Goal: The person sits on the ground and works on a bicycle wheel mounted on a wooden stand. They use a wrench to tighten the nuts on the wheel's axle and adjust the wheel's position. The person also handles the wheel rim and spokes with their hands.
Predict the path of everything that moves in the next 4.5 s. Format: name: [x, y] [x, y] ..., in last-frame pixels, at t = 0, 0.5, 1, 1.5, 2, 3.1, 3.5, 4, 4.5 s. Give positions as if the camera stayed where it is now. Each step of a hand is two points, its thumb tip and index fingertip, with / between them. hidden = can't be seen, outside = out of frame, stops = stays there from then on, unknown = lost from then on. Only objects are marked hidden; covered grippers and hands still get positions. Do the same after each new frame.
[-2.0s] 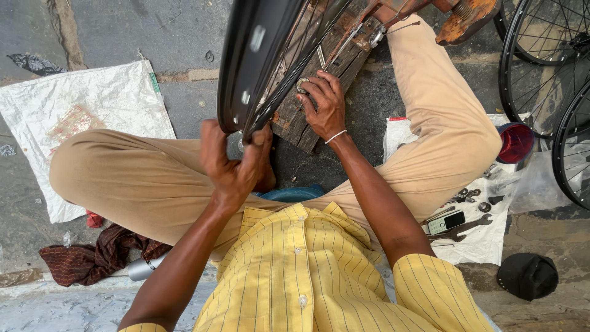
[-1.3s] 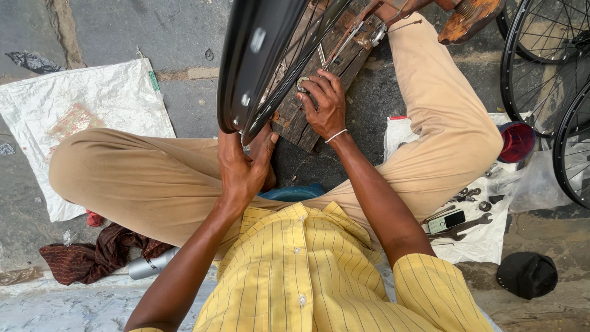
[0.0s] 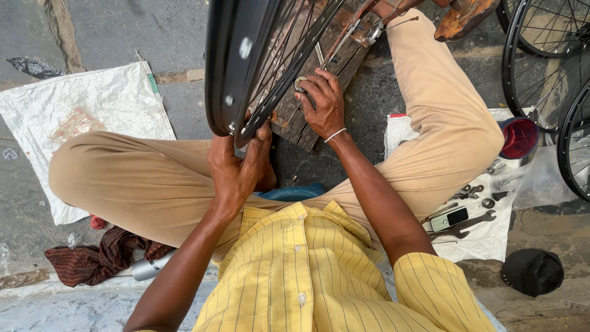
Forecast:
black spoked bicycle wheel: [272, 51] [268, 46] outside outside outside outside outside outside [292, 10]
small round metal spoke wrench: [301, 84] [302, 85] [275, 103] [299, 61] outside [284, 56] [284, 54] outside hidden
left hand: [257, 133]/[247, 114] [245, 148]/[224, 127] [268, 137]/[214, 72] [274, 110]/[228, 46] [233, 93]/outside [248, 44]/outside [244, 51]/outside outside [142, 82]/[163, 77]
right hand: [299, 94]/[301, 84] [297, 96]/[300, 87] [261, 110]/[254, 73] [270, 76]/[261, 31] [301, 50]/[354, 0] [262, 66]/outside [266, 65]/outside [388, 25]/outside [350, 93]/[351, 95]

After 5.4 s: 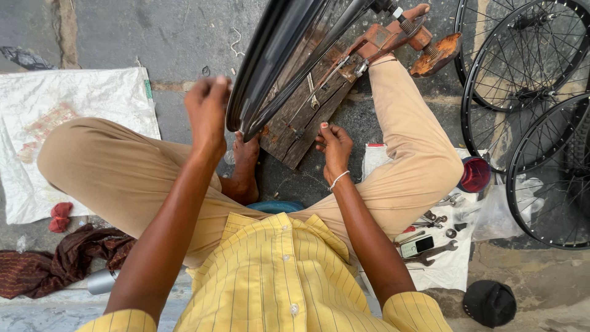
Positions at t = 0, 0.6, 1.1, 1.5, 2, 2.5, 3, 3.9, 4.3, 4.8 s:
black spoked bicycle wheel: [290, 51] [308, 31] [293, 15] [293, 15] [293, 15] [315, 13] [314, 12] [331, 17] [241, 8] [289, 14]
small round metal spoke wrench: hidden hidden hidden hidden [267, 141] [264, 149] [265, 145] [270, 143] [266, 155] [257, 153]
left hand: [224, 77]/[230, 84] [289, 79]/[269, 84] [289, 82]/[268, 89] stops
right hand: [323, 123]/[322, 128] [338, 164]/[349, 143] [326, 164]/[345, 140] [329, 184]/[352, 166] [258, 151]/[272, 142] [250, 149]/[267, 147] [247, 139]/[261, 137] [257, 130]/[263, 123] [238, 137]/[269, 151] [241, 137]/[258, 143]

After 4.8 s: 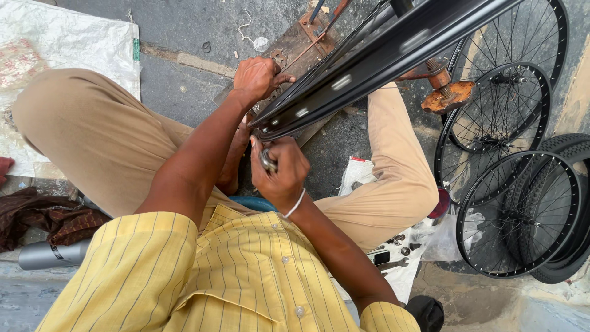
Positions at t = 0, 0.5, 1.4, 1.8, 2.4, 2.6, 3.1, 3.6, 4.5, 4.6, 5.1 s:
black spoked bicycle wheel: [383, 55] [383, 55] [379, 57] [377, 58] [364, 53] [371, 52] [406, 47] [409, 45] [330, 68] [323, 69] [296, 68]
small round metal spoke wrench: [268, 160] [270, 145] [270, 150] [276, 140] [313, 128] [322, 125] [378, 121] [414, 103] [456, 100] [459, 100] hidden
left hand: [296, 79]/[270, 83] [296, 81]/[270, 87] [294, 79]/[267, 84] [293, 78]/[268, 83] [271, 4]/[283, 6] [262, 92]/[276, 61] [363, 112]/[346, 105] [408, 80]/[386, 83] unknown
right hand: [254, 139]/[272, 150] [260, 131]/[270, 129] [256, 135]/[270, 136] [268, 130]/[276, 126] [308, 142]/[325, 123] [315, 133]/[329, 113] [361, 128]/[391, 101] [406, 85]/[442, 88] [465, 88]/[466, 79] [447, 119]/[446, 111] [323, 121]/[319, 127]

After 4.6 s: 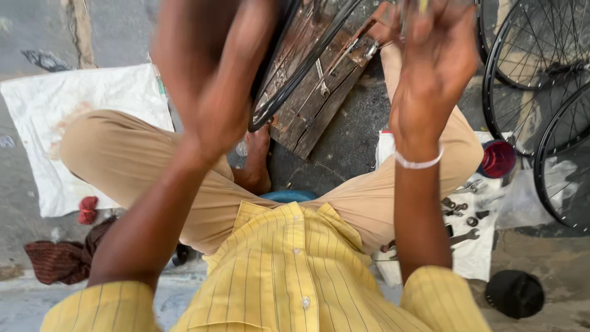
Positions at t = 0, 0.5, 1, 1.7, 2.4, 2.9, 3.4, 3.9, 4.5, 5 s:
black spoked bicycle wheel: [290, 46] [286, 56] [278, 54] stops
left hand: [251, 69]/[267, 62] [174, 73]/[196, 78] [245, 116]/[252, 113] [255, 111]/[261, 117] [258, 114]/[261, 118] [260, 115]/[263, 119] [259, 117]/[264, 120] [260, 116]/[265, 120] [270, 120]/[261, 107] [274, 113]/[260, 101]
right hand: [408, 38]/[412, 30] [330, 98]/[330, 106] [307, 74]/[312, 88] [305, 74]/[306, 80] stops

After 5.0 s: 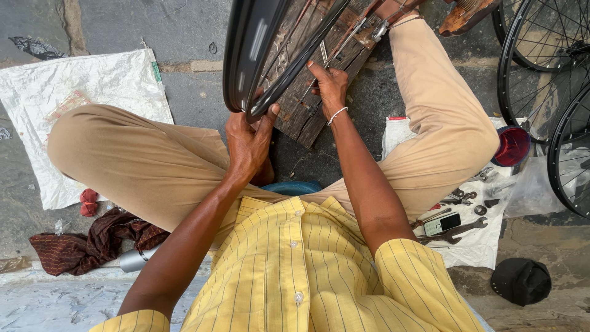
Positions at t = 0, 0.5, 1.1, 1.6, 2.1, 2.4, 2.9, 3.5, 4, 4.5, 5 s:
black spoked bicycle wheel: [279, 46] [279, 46] [275, 47] [282, 43] [273, 50] [275, 51] [278, 46] [275, 48] [264, 44] [243, 49] [239, 54]
left hand: [277, 108]/[262, 94] [277, 109]/[264, 95] [235, 119]/[209, 91] [281, 68]/[225, 13] [273, 113]/[246, 96] [269, 116]/[254, 103] [259, 109]/[207, 70] [259, 118]/[232, 89] [264, 136]/[232, 109] [269, 141]/[236, 115] [268, 131]/[247, 107]
right hand: [309, 62]/[312, 70] [310, 63]/[313, 69] [308, 63]/[311, 73] [310, 65]/[314, 71] [309, 65]/[312, 73] [308, 64]/[311, 71] [309, 64]/[312, 71] [311, 66]/[314, 74] [314, 70]/[317, 82] stops

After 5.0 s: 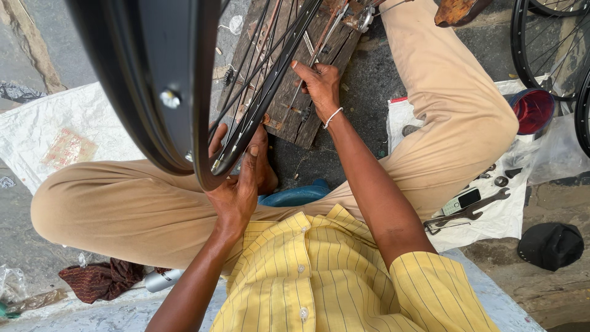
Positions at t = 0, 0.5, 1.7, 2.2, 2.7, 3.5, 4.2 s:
black spoked bicycle wheel: [203, 74] [210, 76] [214, 76] [232, 74] [249, 24] outside [234, 46]
left hand: [252, 151]/[224, 129] [242, 172]/[197, 157] [247, 157]/[222, 139] [211, 204]/[165, 173] [235, 210]/[93, 149] [209, 202]/[117, 108] unknown
right hand: [294, 64]/[299, 76] [294, 64]/[298, 74] [292, 61]/[298, 74] [301, 84]/[312, 89] [219, 185]/[175, 151] [164, 159]/[215, 70] outside

